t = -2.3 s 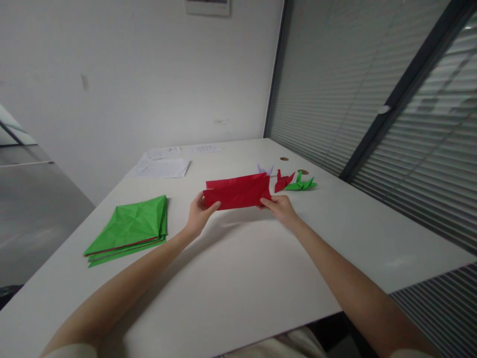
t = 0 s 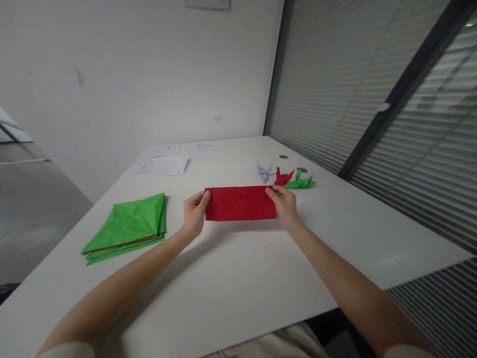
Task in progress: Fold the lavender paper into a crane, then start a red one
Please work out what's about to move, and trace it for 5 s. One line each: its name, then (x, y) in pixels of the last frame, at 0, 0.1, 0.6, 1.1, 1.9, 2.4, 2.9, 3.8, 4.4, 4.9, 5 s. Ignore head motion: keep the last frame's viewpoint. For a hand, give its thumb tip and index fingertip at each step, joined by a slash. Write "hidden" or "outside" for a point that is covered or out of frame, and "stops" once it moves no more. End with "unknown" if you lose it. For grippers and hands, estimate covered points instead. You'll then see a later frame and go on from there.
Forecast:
red origami paper sheet: (240, 203) (241, 204) (241, 203) (240, 204) (239, 203) (240, 203) (241, 203) (240, 203) (237, 205) (238, 212) (238, 213)
left hand: (209, 193)/(214, 193) (210, 193)/(212, 190) (209, 193)/(213, 192) (210, 193)/(213, 191) (209, 192)/(212, 191) (209, 192)/(212, 190) (209, 192)/(212, 191) (209, 191)/(212, 191) (210, 193)/(212, 192) (215, 201)/(214, 202) (214, 202)/(212, 202)
right hand: (266, 189)/(267, 188) (266, 188)/(267, 189) (266, 189)/(268, 189) (266, 189)/(268, 188) (269, 187)/(267, 188) (271, 188)/(268, 188) (272, 187)/(269, 187) (270, 187)/(268, 187) (265, 190)/(263, 190) (259, 199)/(258, 201) (259, 200)/(257, 202)

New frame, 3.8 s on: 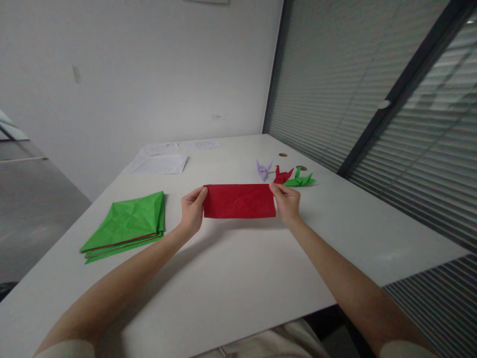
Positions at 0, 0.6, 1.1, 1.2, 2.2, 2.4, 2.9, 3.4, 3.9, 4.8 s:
red origami paper sheet: (239, 201) (237, 202) (237, 210) (237, 211) (238, 220) stops
left hand: (208, 189)/(210, 188) (209, 191)/(211, 190) (214, 199)/(213, 200) (213, 200)/(211, 200) (210, 212)/(216, 213) (210, 213)/(216, 214) (211, 212)/(216, 214) (214, 212)/(225, 210) (231, 227)/(233, 216) (233, 231)/(239, 218)
right hand: (269, 185)/(268, 185) (265, 187)/(262, 188) (259, 197)/(257, 199) (258, 198)/(256, 200) (258, 209)/(259, 213) (259, 209)/(261, 212) (257, 210)/(262, 211) (258, 210)/(262, 208) (257, 210)/(259, 210) (258, 210)/(259, 211)

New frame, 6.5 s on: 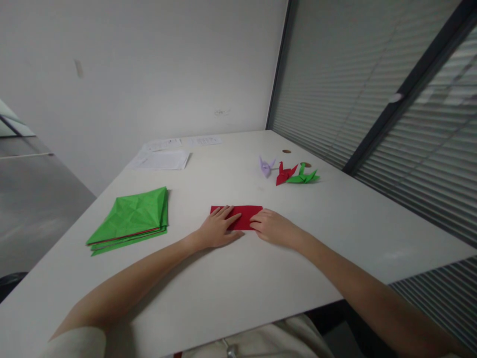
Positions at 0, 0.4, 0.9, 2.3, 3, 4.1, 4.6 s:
red origami paper sheet: (242, 218) (244, 209) (237, 210) (239, 225) (240, 227) (235, 233) (231, 261)
left hand: (242, 234)/(241, 214) (235, 209)/(239, 213) (234, 226)/(239, 220) (230, 193)/(232, 197) (226, 192)/(228, 195) (229, 194)/(225, 208) (246, 219)/(239, 232)
right hand: (256, 230)/(251, 229) (253, 198)/(250, 201) (246, 216)/(244, 211) (254, 193)/(254, 201) (254, 194)/(254, 201) (253, 193)/(251, 200) (239, 216)/(240, 217)

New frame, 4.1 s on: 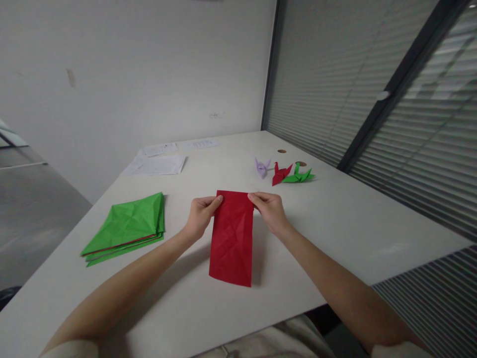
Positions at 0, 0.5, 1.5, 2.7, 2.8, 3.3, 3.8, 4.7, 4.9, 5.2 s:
red origami paper sheet: (232, 237) (229, 266) (253, 230) (253, 229) (253, 229) (253, 228) (250, 232) (252, 230) stops
left hand: (224, 197)/(221, 211) (243, 221)/(236, 235) (233, 235)/(237, 233) (229, 226)/(234, 218) (227, 226)/(237, 225) (237, 238)/(240, 233) (243, 246)/(239, 237) (239, 246)/(251, 239) (239, 244)/(249, 237) (240, 246)/(250, 234)
right hand: (248, 195)/(247, 202) (235, 219)/(237, 219) (262, 199)/(264, 200) (261, 205)/(262, 207) (261, 205)/(262, 207) (262, 204)/(260, 202) (241, 216)/(246, 213) (251, 209)/(251, 211) (259, 203)/(258, 202) (250, 215)/(245, 211)

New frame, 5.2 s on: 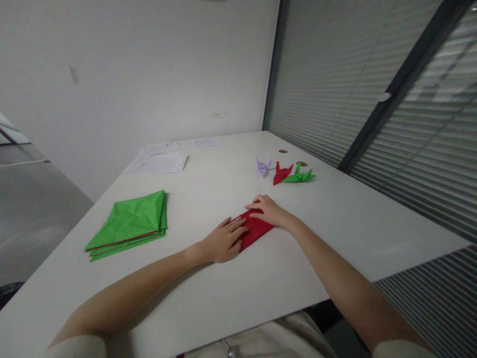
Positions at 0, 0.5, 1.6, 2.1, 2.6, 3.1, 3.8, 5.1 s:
red origami paper sheet: (253, 227) (251, 232) (241, 201) (232, 208) (236, 212) (238, 217) (240, 218) (236, 215)
left hand: (240, 243)/(250, 231) (236, 235)/(242, 221) (223, 206)/(229, 208) (224, 222)/(231, 214) (228, 231)/(235, 227) (232, 245)/(243, 236) (233, 245)/(243, 237) (237, 245)/(242, 235)
right hand: (250, 214)/(245, 209) (249, 221)/(246, 216) (259, 199)/(254, 188) (245, 222)/(232, 218) (256, 222)/(246, 222) (251, 215)/(252, 220) (246, 210)/(246, 209) (244, 212)/(247, 212)

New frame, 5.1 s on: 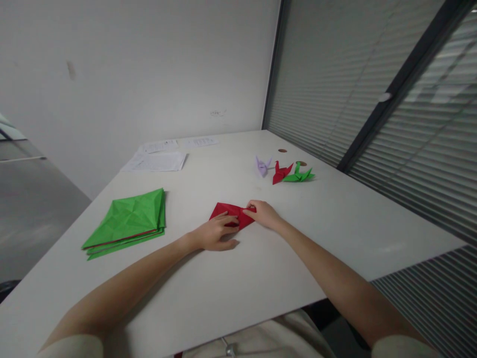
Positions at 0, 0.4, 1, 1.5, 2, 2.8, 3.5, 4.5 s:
left hand: (236, 244)/(241, 234) (232, 236)/(236, 239) (235, 235)/(241, 235) (235, 238)/(240, 234) (234, 234)/(241, 232) (231, 232)/(241, 233) (234, 234)/(246, 229) (237, 244)/(248, 228)

